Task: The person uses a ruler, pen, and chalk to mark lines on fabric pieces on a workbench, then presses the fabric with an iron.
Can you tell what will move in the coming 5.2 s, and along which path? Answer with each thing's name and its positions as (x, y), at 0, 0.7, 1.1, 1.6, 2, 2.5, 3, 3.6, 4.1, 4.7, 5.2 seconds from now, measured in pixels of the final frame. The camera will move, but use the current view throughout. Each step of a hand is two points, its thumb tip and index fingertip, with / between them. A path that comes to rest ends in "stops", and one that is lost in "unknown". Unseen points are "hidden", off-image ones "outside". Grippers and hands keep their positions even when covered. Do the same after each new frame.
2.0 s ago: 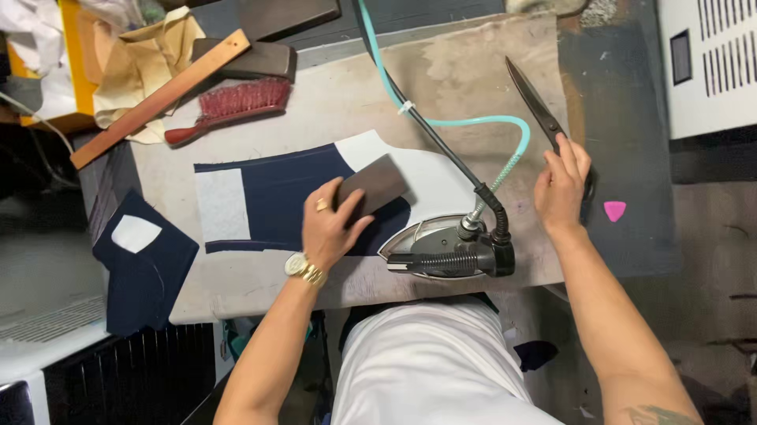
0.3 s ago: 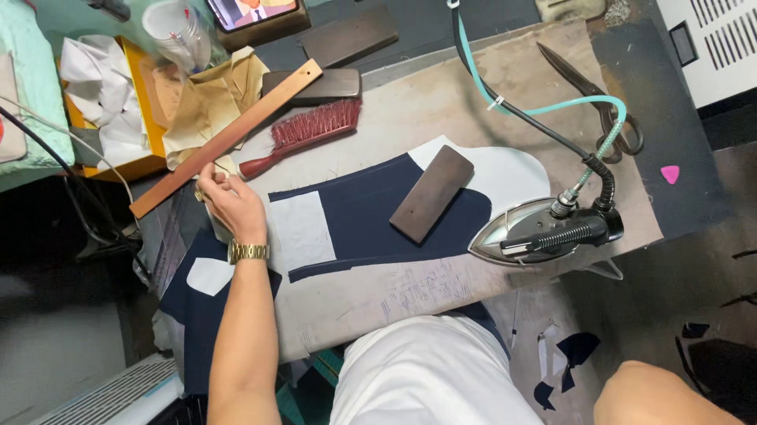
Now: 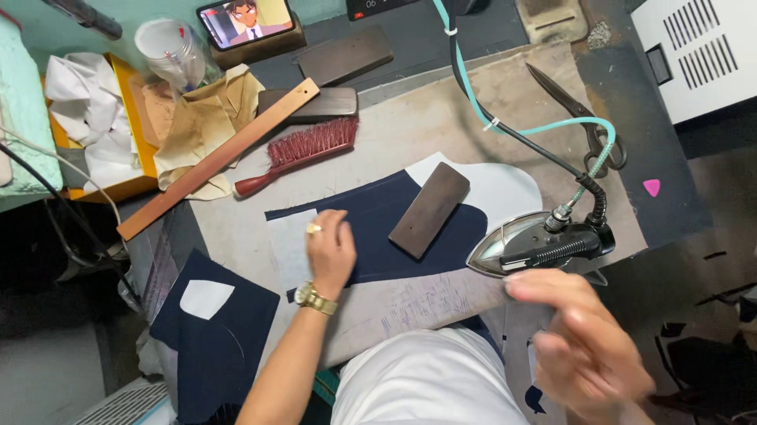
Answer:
dark rectangular pressing block: (429, 210) (395, 209) (278, 232) (282, 229) (274, 228) (319, 212) (364, 157) stops
navy sleeve piece with white interfacing: (215, 328) (215, 328) (215, 328) (215, 328) (215, 328) (215, 328) (215, 328) (215, 328) (212, 323) (207, 316) (303, 316)
left hand: (337, 222)/(338, 211) (400, 239)/(385, 213) (292, 248)/(273, 231) (298, 246)/(274, 229) (295, 247)/(268, 229) (319, 241)/(316, 214) (374, 232)/(381, 209) (213, 323)/(212, 314) (195, 366)/(193, 356) (210, 335)/(214, 338) (190, 304)/(174, 292)
right hand: (578, 395)/(604, 347) (417, 314)/(416, 310) (407, 321)/(408, 309) (409, 316)/(411, 308) (406, 314)/(408, 308) (389, 315)/(386, 308) (382, 309)/(381, 303) (325, 286)/(317, 281) (296, 365)/(290, 355) (292, 352)/(290, 323) (359, 327)/(359, 312)

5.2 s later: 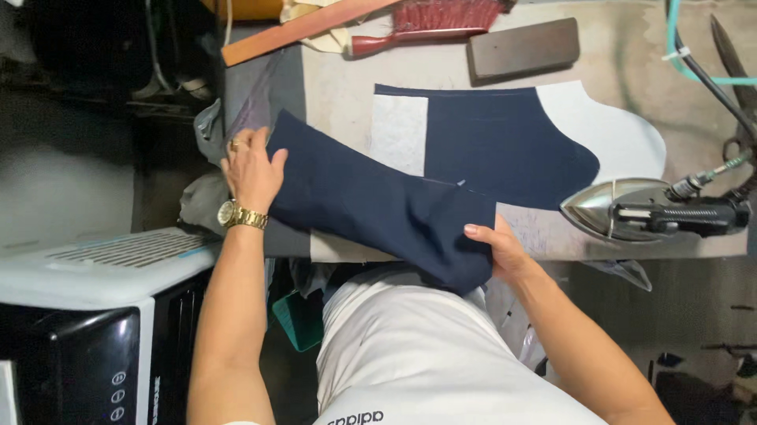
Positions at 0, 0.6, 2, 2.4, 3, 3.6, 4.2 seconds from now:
navy sleeve piece with white interfacing: (515, 144) (515, 144) (550, 153) (560, 134) stops
navy sleeve piece with white interfacing: (378, 207) (382, 213) hidden (233, 68) (411, 97) (406, 103) (403, 85)
left hand: (282, 152)/(269, 134) (278, 160)/(260, 161) unknown
right hand: (459, 224)/(459, 211) (502, 260)/(511, 249) (495, 106)/(506, 98) (403, 194)/(416, 150) (492, 159)/(495, 159) (489, 209)/(505, 195) (435, 217)/(439, 205)

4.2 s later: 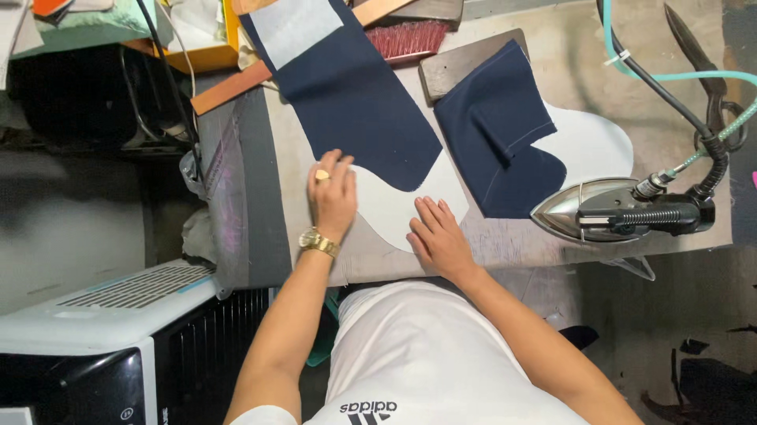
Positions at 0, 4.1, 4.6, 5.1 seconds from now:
long wooden ruler: (254, 76) (269, 188) (286, 191) (370, 236)
blue and clear ballpoint pen: hidden hidden (469, 273) (493, 300)
left hand: (353, 172)/(354, 155) (291, 286)/(292, 293) (327, 256)/(316, 242) (361, 277)/(358, 273)

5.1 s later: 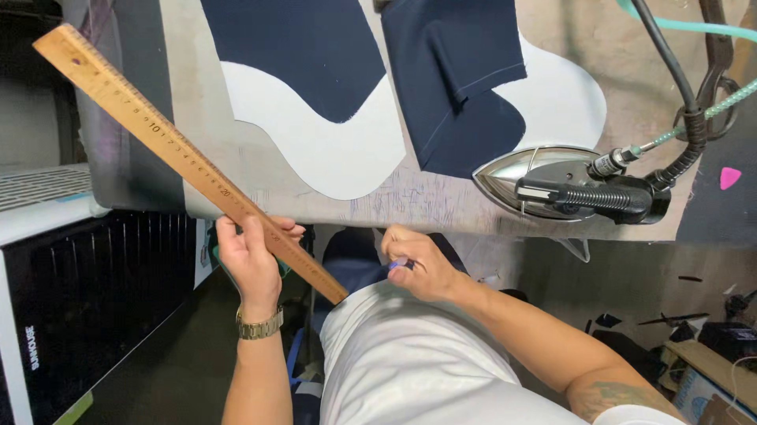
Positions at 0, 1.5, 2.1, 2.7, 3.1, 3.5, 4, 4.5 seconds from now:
long wooden ruler: (189, 163) (325, 159) stops
blue and clear ballpoint pen: (402, 264) (403, 207) (393, 202) (394, 218) (384, 204) (364, 189) (363, 204) (363, 221)
left hand: (251, 216)/(251, 211) (330, 180)/(323, 173) stops
right hand: (379, 283)/(397, 267) (383, 202)/(384, 199) (376, 198)/(377, 198) (379, 212)/(376, 214) (369, 200)/(365, 197) (350, 185)/(342, 179) (348, 196)/(343, 190) (348, 215)/(344, 210)

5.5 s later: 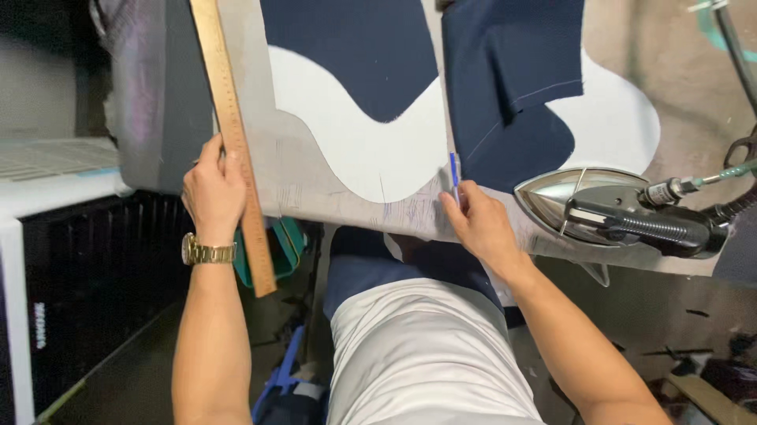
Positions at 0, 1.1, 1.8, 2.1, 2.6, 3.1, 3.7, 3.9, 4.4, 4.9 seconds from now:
navy sleeve piece with white interfacing: (357, 73) (388, 315) outside outside outside outside hidden hidden hidden hidden
long wooden ruler: (232, 130) (182, 86) stops
blue and clear ballpoint pen: (455, 179) (426, 137) (426, 137) (426, 137) (426, 137) (426, 137) (426, 137) (426, 137) (426, 137) (415, 96)
steam iron with black handle: (615, 215) (615, 215) (615, 215) (615, 215) (615, 215) (615, 215) (615, 215) (615, 215) (615, 215) (613, 199)
left hand: (245, 156)/(232, 136) outside outside outside outside (288, 409)/outside (368, 307)/(386, 299) (385, 251)/(404, 250) (388, 136)/(391, 133) (420, 96)/(406, 105)
right hand: (444, 197)/(456, 203) (394, 392)/(408, 365) outside outside outside outside (373, 357)/(384, 354) (411, 336)/(419, 333) (656, 249)/(664, 245) (616, 182)/(616, 181)

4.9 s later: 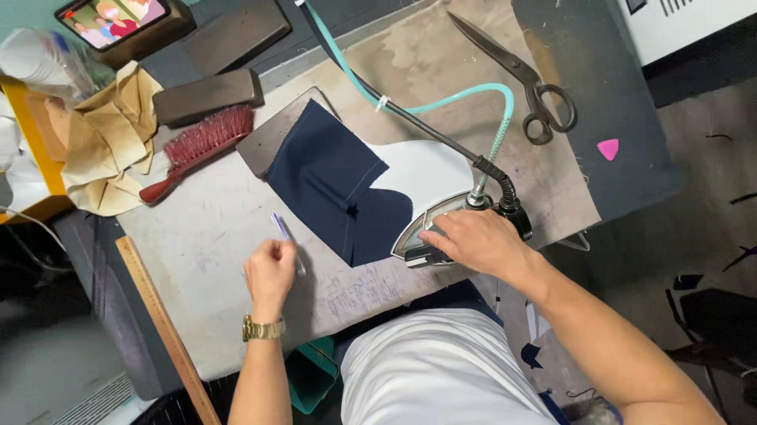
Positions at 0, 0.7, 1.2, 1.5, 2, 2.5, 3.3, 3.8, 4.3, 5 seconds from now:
dark rectangular pressing block: (272, 135) (274, 138) (240, 203) (371, 218) (433, 199) (437, 235) (165, 251) stops
navy sleeve piece with white interfacing: (349, 189) (349, 189) (349, 189) (349, 189) (349, 189) (349, 189) (360, 188) (383, 187) (312, 238) (303, 232)
blue and clear ballpoint pen: (289, 242) (358, 53) stops
steam iron with black handle: (455, 234) (464, 253) (522, 296) (537, 251) (472, 106) (473, 49) (479, 70) stops
left hand: (290, 242)/(286, 252) (273, 174)/(268, 153) (262, 231)/(233, 213) (358, 242)/(343, 219) (425, 233)/(423, 208) (423, 264)/(424, 239) (315, 235)/(331, 211) (332, 186)/(344, 189) (205, 209)/(205, 203) (234, 191)/(229, 178)
right hand: (424, 238)/(440, 226) (426, 260)/(457, 263) (496, 295)/(525, 316) (525, 241)/(529, 238) (448, 86)/(468, 97) (471, 39)/(477, 32) (447, 212)/(449, 201) (437, 250)/(460, 226) (437, 201)/(443, 181) (369, 234)/(384, 203)

